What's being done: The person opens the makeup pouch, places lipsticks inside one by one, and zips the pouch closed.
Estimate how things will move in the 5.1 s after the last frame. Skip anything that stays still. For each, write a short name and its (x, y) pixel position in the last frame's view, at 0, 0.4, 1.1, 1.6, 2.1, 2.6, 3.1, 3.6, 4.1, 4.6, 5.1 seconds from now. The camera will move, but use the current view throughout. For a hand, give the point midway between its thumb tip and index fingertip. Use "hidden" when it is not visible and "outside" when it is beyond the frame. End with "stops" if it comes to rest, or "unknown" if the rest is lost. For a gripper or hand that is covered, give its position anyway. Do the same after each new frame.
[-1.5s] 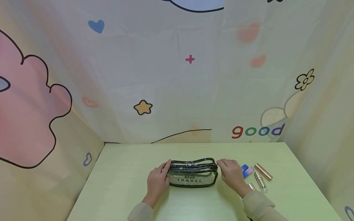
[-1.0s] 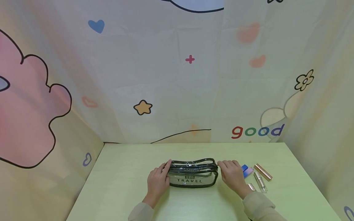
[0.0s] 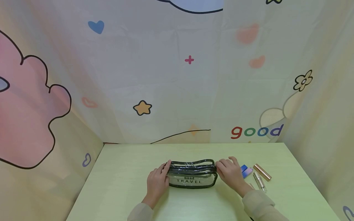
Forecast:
left hand: (171, 163) (170, 164) (170, 164) (170, 164) (170, 164) (170, 164) (170, 164) (170, 164) (170, 164) (173, 160) (178, 160)
right hand: (216, 162) (217, 161) (220, 163) (221, 165) (221, 167) (220, 168) (219, 169) (219, 169) (221, 162) (213, 158) (205, 163)

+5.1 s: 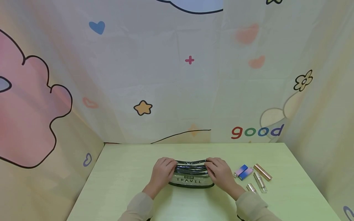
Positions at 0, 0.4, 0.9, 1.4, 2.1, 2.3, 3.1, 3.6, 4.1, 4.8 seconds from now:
right hand: (206, 163) (205, 163) (206, 162) (207, 162) (206, 161) (206, 161) (205, 162) (224, 157) (251, 160) (262, 172)

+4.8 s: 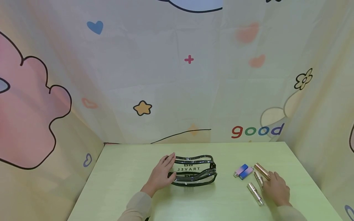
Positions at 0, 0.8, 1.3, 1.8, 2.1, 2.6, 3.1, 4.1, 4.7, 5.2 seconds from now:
rose-gold lipstick tube: (263, 171) (263, 171) (262, 171) (262, 171) (262, 170) (264, 172) (266, 173) (257, 163) (250, 159) (241, 155)
right hand: (263, 171) (264, 173) (262, 172) (262, 170) (262, 170) (264, 172) (267, 171) (258, 162) (251, 159) (243, 154)

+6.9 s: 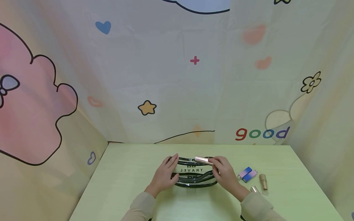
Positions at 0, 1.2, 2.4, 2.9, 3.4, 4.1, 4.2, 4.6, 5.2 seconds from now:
rose-gold lipstick tube: (205, 161) (192, 166) (188, 170) (190, 173) stops
right hand: (210, 160) (197, 164) (192, 165) (192, 167) (192, 168) stops

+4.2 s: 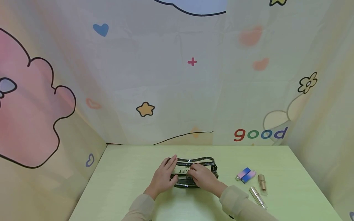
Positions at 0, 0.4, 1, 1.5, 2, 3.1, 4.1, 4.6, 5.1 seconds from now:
right hand: (191, 171) (191, 171) (192, 171) (193, 170) (201, 165) (223, 159) (244, 166) (251, 170) (255, 173)

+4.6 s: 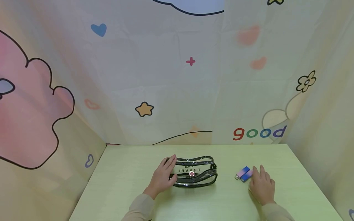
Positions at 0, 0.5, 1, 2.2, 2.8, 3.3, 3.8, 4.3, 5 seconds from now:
slim gold lipstick with clear cap: (261, 182) (261, 182) (261, 182) (261, 182) (262, 182) (263, 181) (263, 176) (257, 172) (251, 168)
right hand: (250, 169) (255, 172) (258, 175) (259, 179) (260, 180) (262, 181) (262, 177) (257, 172) (253, 168)

